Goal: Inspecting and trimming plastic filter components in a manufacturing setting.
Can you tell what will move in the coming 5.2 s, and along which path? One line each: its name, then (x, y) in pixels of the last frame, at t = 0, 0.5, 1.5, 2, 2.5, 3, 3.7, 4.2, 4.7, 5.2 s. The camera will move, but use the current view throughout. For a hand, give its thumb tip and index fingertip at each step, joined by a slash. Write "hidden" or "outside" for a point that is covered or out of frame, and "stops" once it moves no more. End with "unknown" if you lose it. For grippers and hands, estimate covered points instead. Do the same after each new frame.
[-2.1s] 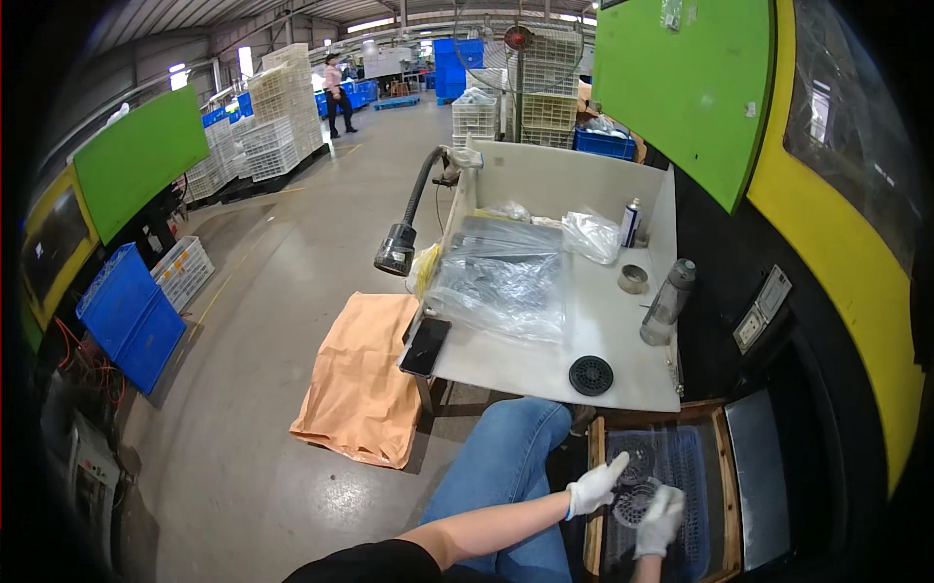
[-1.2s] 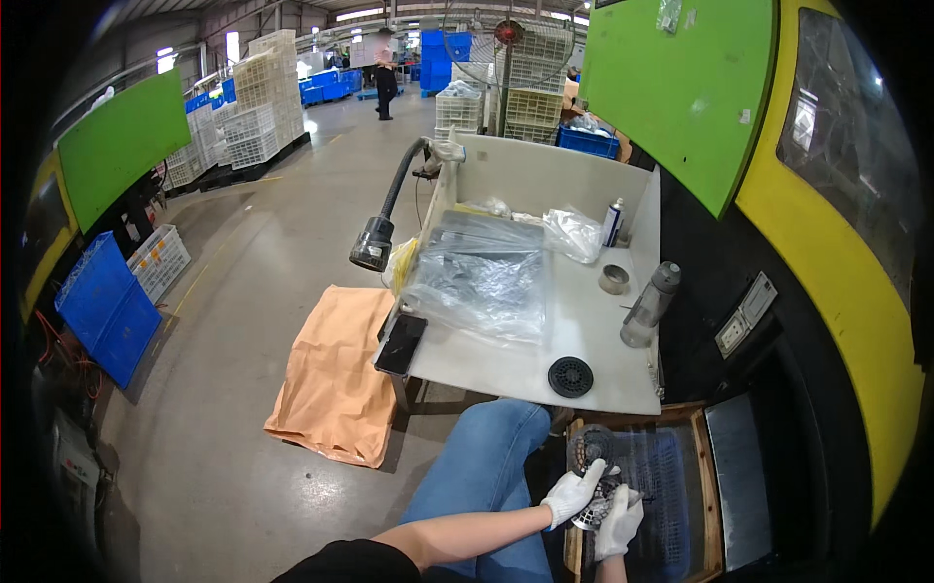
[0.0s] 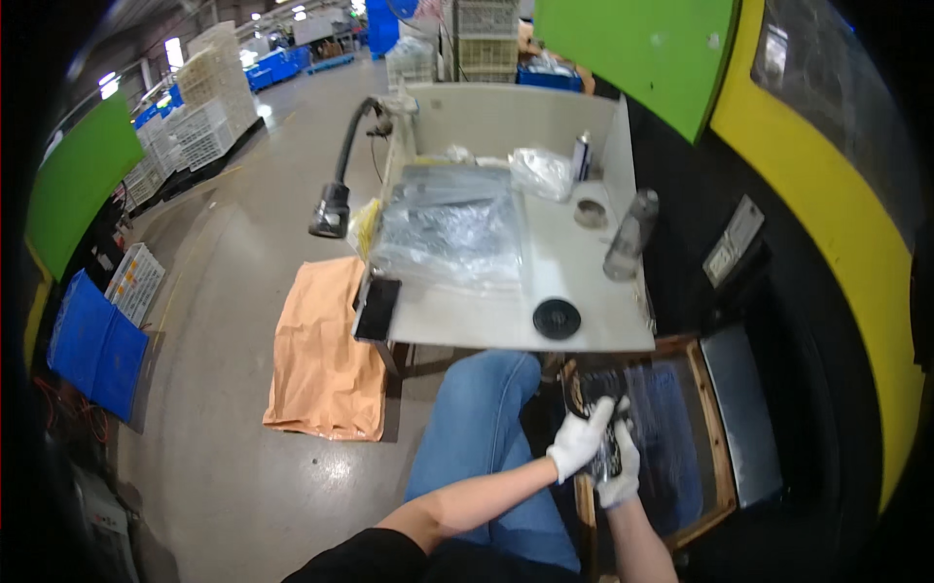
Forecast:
black round plastic filter: (606, 455) (575, 313) (555, 317) (555, 317) (555, 317) (555, 317) hidden hidden hidden hidden
black round plastic filter: (595, 391) (570, 407) (599, 456) (595, 441) (596, 452) (601, 455) (560, 319) stops
small trimming knife: hidden hidden hidden hidden hidden (630, 421) (595, 293) (619, 374) (634, 442) (642, 495)
left hand: (604, 401)/(616, 402) (586, 404)/(600, 418) (607, 416)/(608, 429) (598, 409)/(601, 427) (606, 407)/(609, 422) (609, 411)/(611, 427) (628, 435)/(626, 450) (634, 455)/(641, 461) (635, 451)/(635, 458) (625, 460)/(623, 463)
right hand: (616, 421)/(602, 412) (585, 313)/(593, 310) (605, 417)/(614, 422) (618, 419)/(609, 432) (612, 415)/(600, 428) (618, 415)/(599, 415) (574, 311)/(596, 296) (555, 341)/(544, 303) (566, 340)/(578, 293) (628, 495)/(621, 492)

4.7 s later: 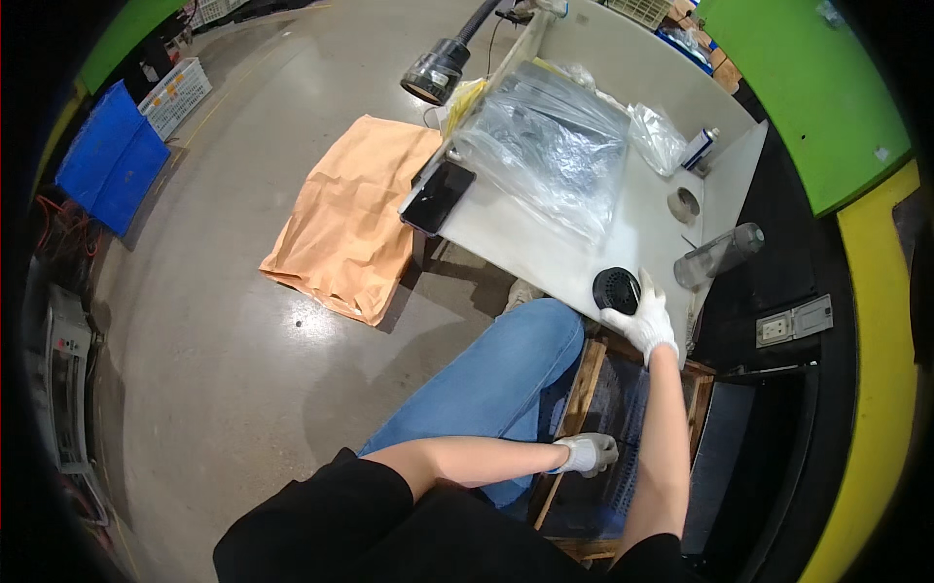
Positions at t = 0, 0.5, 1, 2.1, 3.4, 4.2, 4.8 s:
small trimming knife: (613, 441) (590, 490) hidden (577, 482) stops
left hand: (617, 456)/(613, 461) (602, 456)/(598, 458) (598, 468)/(592, 471) (603, 460)/(600, 466) (605, 452)/(602, 458) stops
right hand: (613, 317)/(644, 277) (579, 484)/(574, 477) (568, 481)/(561, 478) (559, 478)/(552, 473) (567, 482)/(557, 475) (569, 480)/(557, 476) (564, 489)/(557, 478)

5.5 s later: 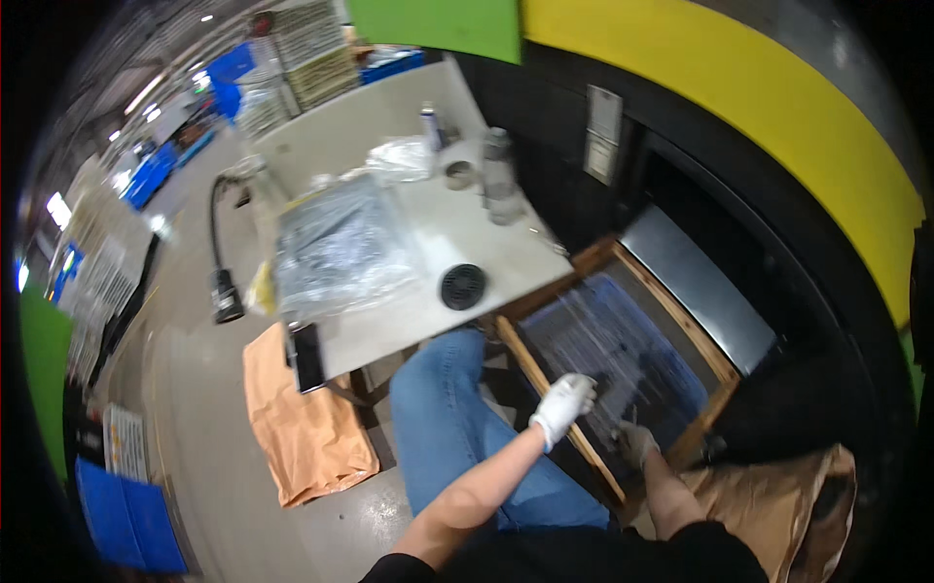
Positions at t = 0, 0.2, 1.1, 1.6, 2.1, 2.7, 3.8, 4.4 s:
black round plastic filter: hidden hidden hidden (656, 352) (651, 348) (635, 321) hidden hidden
black round plastic filter: hidden hidden hidden (633, 393) (633, 393) (591, 369) (577, 362) (576, 380)
small trimming knife: (633, 414) (632, 416) (613, 437) (600, 450) (622, 409) (649, 345) hidden (612, 389)
left hand: (587, 380)/(594, 384) (583, 379)/(587, 383) (573, 372)/(579, 373) (570, 369)/(576, 371) (566, 369)/(573, 370) (574, 366)/(563, 351) (561, 354)/(560, 342) (569, 359)/(574, 347)
right hand: (618, 426)/(616, 434) (619, 422)/(616, 435) (687, 402)/(679, 407) (588, 451)/(590, 456) (639, 363)/(650, 376) (627, 342)/(619, 345) (611, 381)/(612, 390) (591, 389)/(606, 396)

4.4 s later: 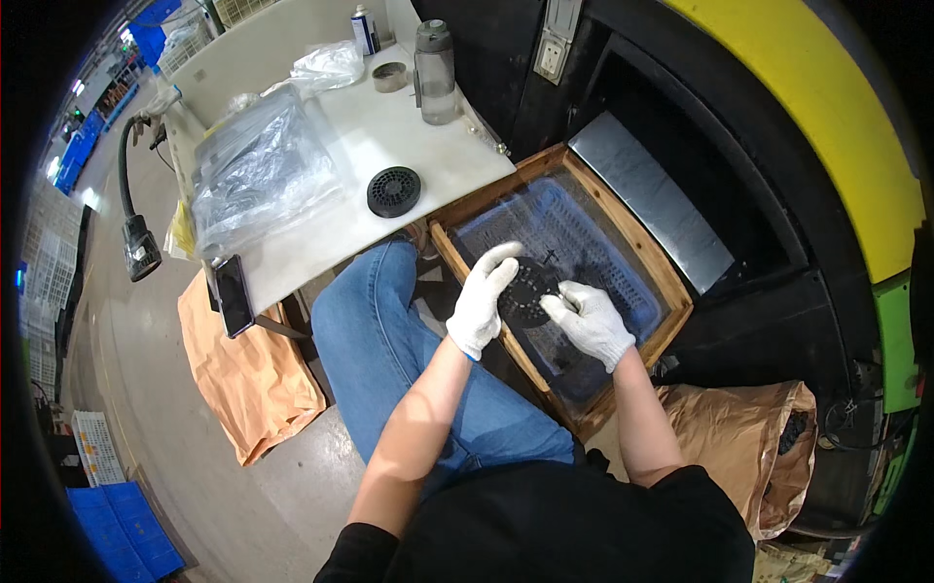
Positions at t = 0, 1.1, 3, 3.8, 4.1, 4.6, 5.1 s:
black round plastic filter: hidden hidden hidden hidden hidden (558, 287) (513, 329)
black round plastic filter: (525, 291) (509, 284) (553, 268) (553, 264) (552, 264) (509, 232) (515, 243)
small trimming knife: (566, 302) (582, 278) (604, 257) (599, 248) (579, 280) (547, 328) (518, 368)
left hand: (517, 267)/(521, 254) (481, 248)/(496, 250) (522, 270)/(539, 257) (508, 259)/(538, 248) (510, 260)/(536, 253) (499, 249)/(521, 247) (507, 259)/(533, 277)
right hand: (544, 301)/(560, 309) (593, 270)/(589, 258) (580, 255)/(578, 252) (587, 253)/(583, 250) (589, 254)/(584, 251) (589, 262)/(587, 267) (545, 281)/(526, 286)

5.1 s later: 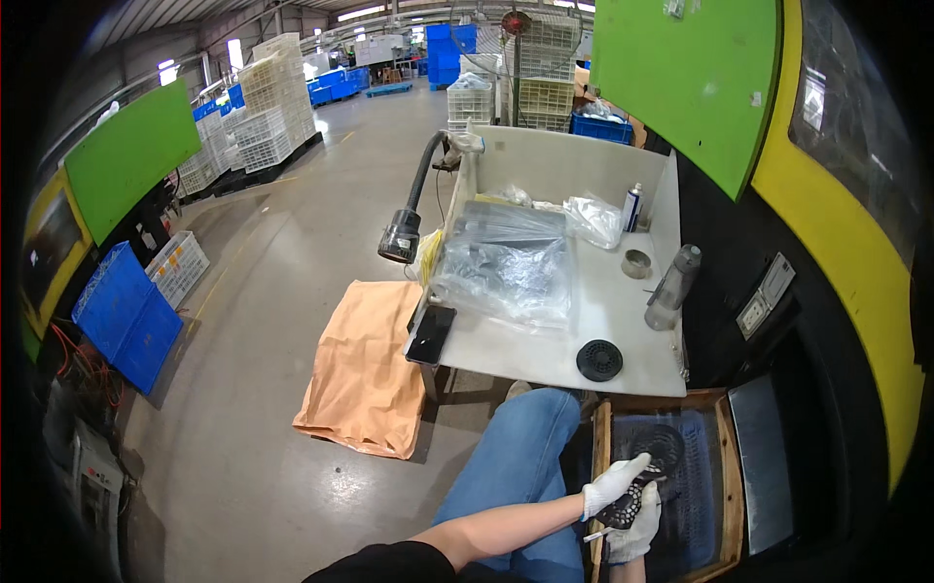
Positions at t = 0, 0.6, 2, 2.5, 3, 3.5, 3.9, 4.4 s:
black round plastic filter: (620, 504) (620, 505) (600, 359) stops
black round plastic filter: (658, 447) (650, 447) (652, 453) (630, 481) (630, 496) (630, 487) (634, 479) (629, 459)
left hand: (647, 455)/(652, 479) (647, 457)/(631, 481) (645, 469)/(633, 480) (641, 439)/(641, 450) (647, 454)/(644, 475) (644, 449)/(648, 468) (641, 443)/(647, 456) (624, 431)/(627, 443)
right hand: (660, 485)/(644, 481) (640, 476)/(636, 483) (625, 359)/(646, 355) (643, 449)/(639, 464) (647, 462)/(633, 474) (660, 457)/(643, 458) (661, 455)/(646, 457) (642, 421)/(630, 427)

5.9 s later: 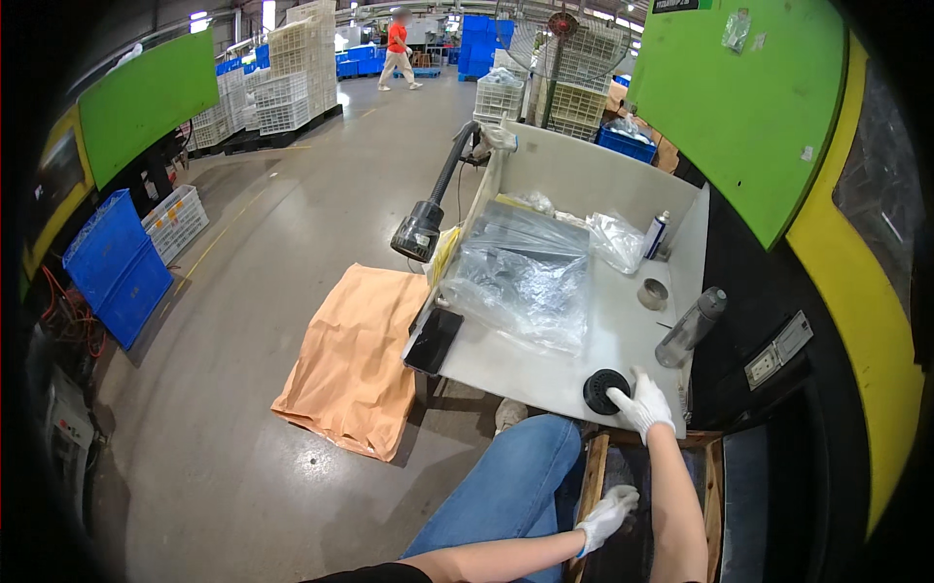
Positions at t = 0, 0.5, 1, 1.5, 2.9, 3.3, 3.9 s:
small trimming knife: hidden hidden (666, 535) (622, 560) (626, 555) stops
left hand: (637, 494)/(634, 494) (637, 524)/(631, 530) (631, 539)/(628, 532) (634, 524)/(634, 525) stops
right hand: (611, 397)/(635, 371) (661, 492)/(675, 484) (654, 536)/(649, 534) (614, 556)/(613, 552) (624, 553)/(612, 553) stops

